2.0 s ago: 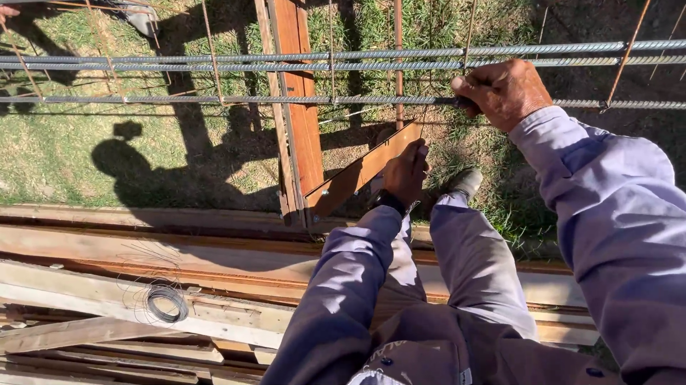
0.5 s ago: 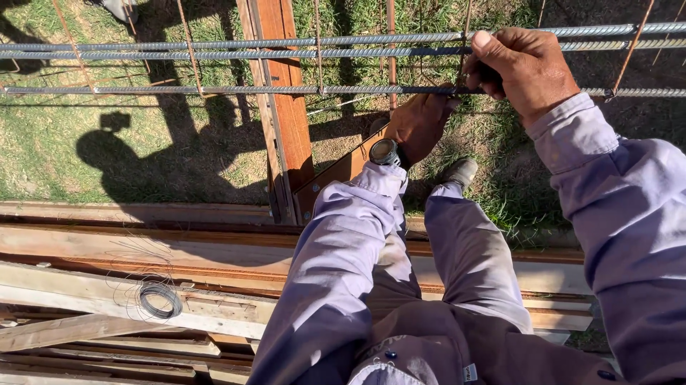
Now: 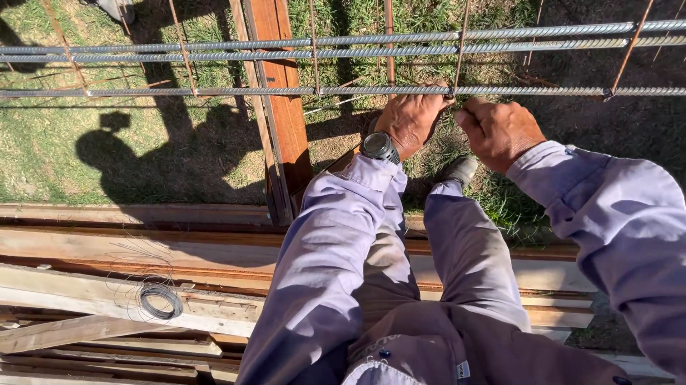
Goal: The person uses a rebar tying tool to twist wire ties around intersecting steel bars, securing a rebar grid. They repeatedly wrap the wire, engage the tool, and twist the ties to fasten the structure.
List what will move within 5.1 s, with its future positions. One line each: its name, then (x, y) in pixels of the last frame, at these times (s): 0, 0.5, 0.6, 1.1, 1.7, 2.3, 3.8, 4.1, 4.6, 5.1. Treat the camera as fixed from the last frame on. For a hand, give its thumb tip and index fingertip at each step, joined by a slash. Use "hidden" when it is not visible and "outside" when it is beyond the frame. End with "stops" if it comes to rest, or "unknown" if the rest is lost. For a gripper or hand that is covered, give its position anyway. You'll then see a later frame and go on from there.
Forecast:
long steel tying pincers: hidden hidden hidden hidden hidden hidden outside outside outside (473, 211)
bundle of thin tie wire: hidden hidden hidden hidden hidden hidden (448, 207) (422, 220) (408, 222) (434, 225)
left hand: (447, 106)/(443, 94) (453, 104)/(442, 95) (461, 97)/(448, 86) (452, 105)/(439, 91) (444, 112)/(431, 109) (440, 129)/(433, 102) (444, 131)/(454, 123) (443, 127)/(450, 111) (439, 124)/(445, 108) (449, 125)/(453, 112)
right hand: (460, 117)/(463, 122) (463, 100)/(462, 90) (463, 98)/(458, 85) (449, 96)/(459, 87) (480, 72)/(467, 74) (450, 98)/(456, 92) (448, 96)/(449, 103) (672, 126)/outside (663, 200)/(669, 188) (470, 255)/(463, 229)

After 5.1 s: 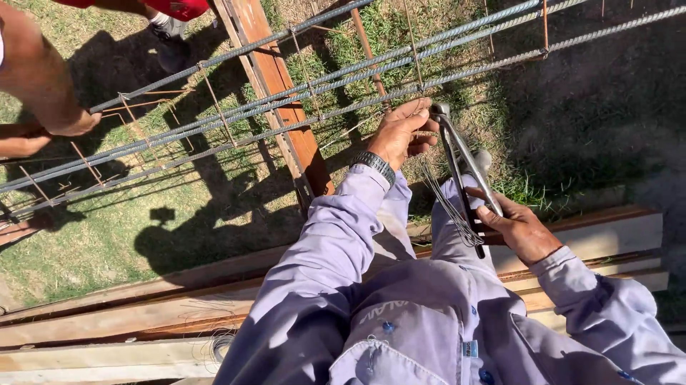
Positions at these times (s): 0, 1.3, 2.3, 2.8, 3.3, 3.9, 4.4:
long steel tying pincers: (464, 171) (443, 164) (443, 154) (443, 143) (450, 140) (447, 155) (444, 166)
bundle of thin tie wire: (443, 198) (430, 200) (431, 155) hidden hidden hidden hidden
left hand: (428, 112)/(430, 102) (425, 112)/(417, 113) (434, 90)/(409, 92) (421, 64)/(422, 68) (475, 116)/(448, 127) (466, 128)/(462, 147) (471, 144)/(457, 164)
right hand: (474, 208)/(466, 192) (443, 195)/(440, 199) (441, 202)/(451, 215) (454, 180)/(464, 180) (464, 185)/(477, 179) (438, 221)/(453, 225) (435, 228)/(437, 211)

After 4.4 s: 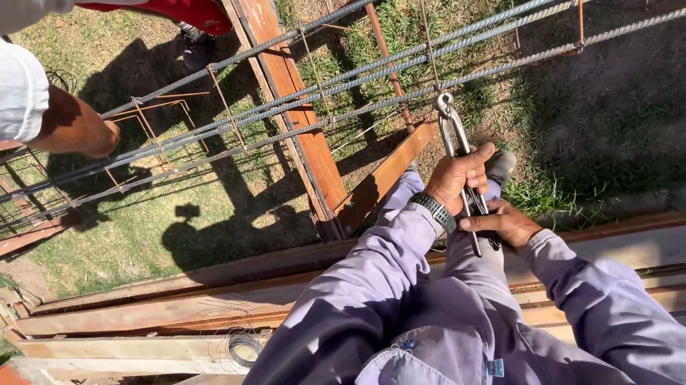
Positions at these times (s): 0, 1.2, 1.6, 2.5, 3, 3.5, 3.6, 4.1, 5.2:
long steel tying pincers: (461, 166) (484, 152) (497, 176) (552, 24) (552, 24) (552, 24) (552, 24) (552, 24) hidden
bundle of thin tie wire: hidden (495, 197) (488, 220) (481, 195) (508, 205) (494, 224) (485, 222) (419, 229) hidden
left hand: (491, 141)/(475, 163) (510, 124)/(501, 148) (497, 147)/(508, 177) (474, 196)/(465, 207) (507, 213)/(494, 215) (490, 231)/(482, 240) (480, 231)/(478, 236) (414, 237)/(414, 240) (265, 161)/(263, 144)
right hand: (451, 231)/(454, 213) (489, 221)/(521, 201) (479, 232)/(493, 240) (507, 136)/(498, 129) (540, 147)/(547, 149) (537, 160)/(533, 168) (523, 159)/(519, 169) (424, 175)/(426, 188) (252, 129)/(255, 131)

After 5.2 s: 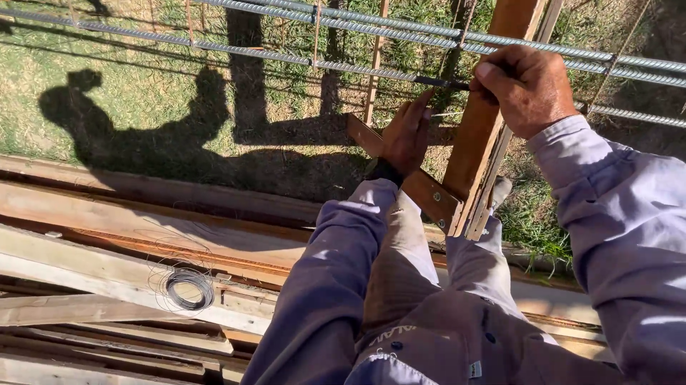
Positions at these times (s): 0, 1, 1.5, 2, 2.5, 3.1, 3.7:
left hand: (426, 112)/(432, 89) (437, 109)/(439, 82) (443, 98)/(442, 80) (451, 99)/(441, 86) (452, 93)/(444, 77) (452, 95)/(448, 76) (445, 105)/(439, 100)
right hand: (483, 70)/(476, 73) (445, 97)/(446, 100) (453, 99)/(471, 76) (474, 101)/(497, 108) (477, 73)/(481, 72) (478, 53)/(475, 65) (448, 81)/(455, 74)

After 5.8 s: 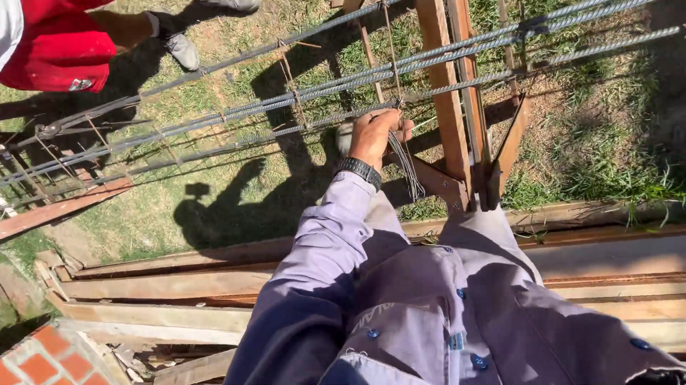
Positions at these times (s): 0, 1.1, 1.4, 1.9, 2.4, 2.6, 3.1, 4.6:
long steel tying pincers: hidden (433, 179) (426, 171) (417, 172) (408, 175) (410, 175) (414, 177) (399, 172)
bundle of thin tie wire: (405, 160) (390, 165) (393, 166) (381, 170) (385, 173) (373, 156) (379, 156) (386, 145)
left hand: (398, 116)/(401, 113) (393, 112)/(396, 118) (386, 121)/(395, 123) (383, 128)/(389, 141) (382, 122)/(396, 143) (393, 124)/(394, 155) (396, 134)/(401, 144) (418, 140)/(412, 164)
right hand: (627, 142)/(634, 151) (441, 218)/(443, 197) (439, 208)/(436, 188) (428, 209)/(424, 187) (414, 220)/(412, 206) (418, 226)/(413, 208) (420, 224)/(416, 216) (388, 231)/(406, 222)

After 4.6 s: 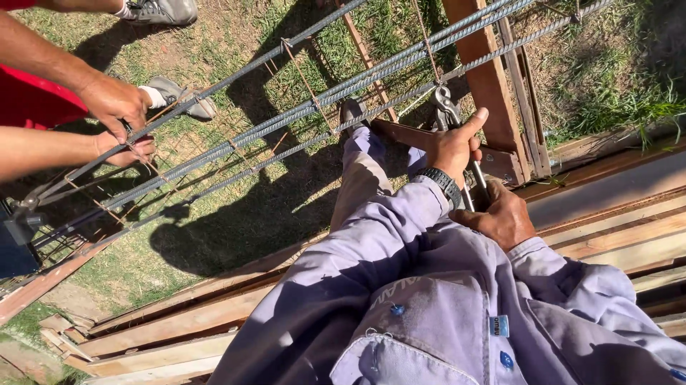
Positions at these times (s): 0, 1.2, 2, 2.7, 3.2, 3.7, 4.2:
long steel tying pincers: (460, 150) (445, 137) (436, 155) (454, 154) (471, 171) (476, 161) (522, 7)
bundle of thin tie wire: (445, 123) (453, 117) (447, 127) (453, 129) (478, 163) (447, 151) (401, 153)
left hand: (487, 110)/(479, 137) (490, 135)/(458, 144) (458, 137)/(452, 144) (482, 126)/(469, 146) (475, 124)/(476, 137) (432, 124)/(458, 144) (401, 159)/(417, 168)
right hand: (457, 216)/(473, 201) (430, 212)/(437, 210) (412, 213)/(415, 217) (449, 216)/(463, 211) (491, 221)/(495, 202) (513, 230)/(504, 221) (534, 83)/(547, 67)

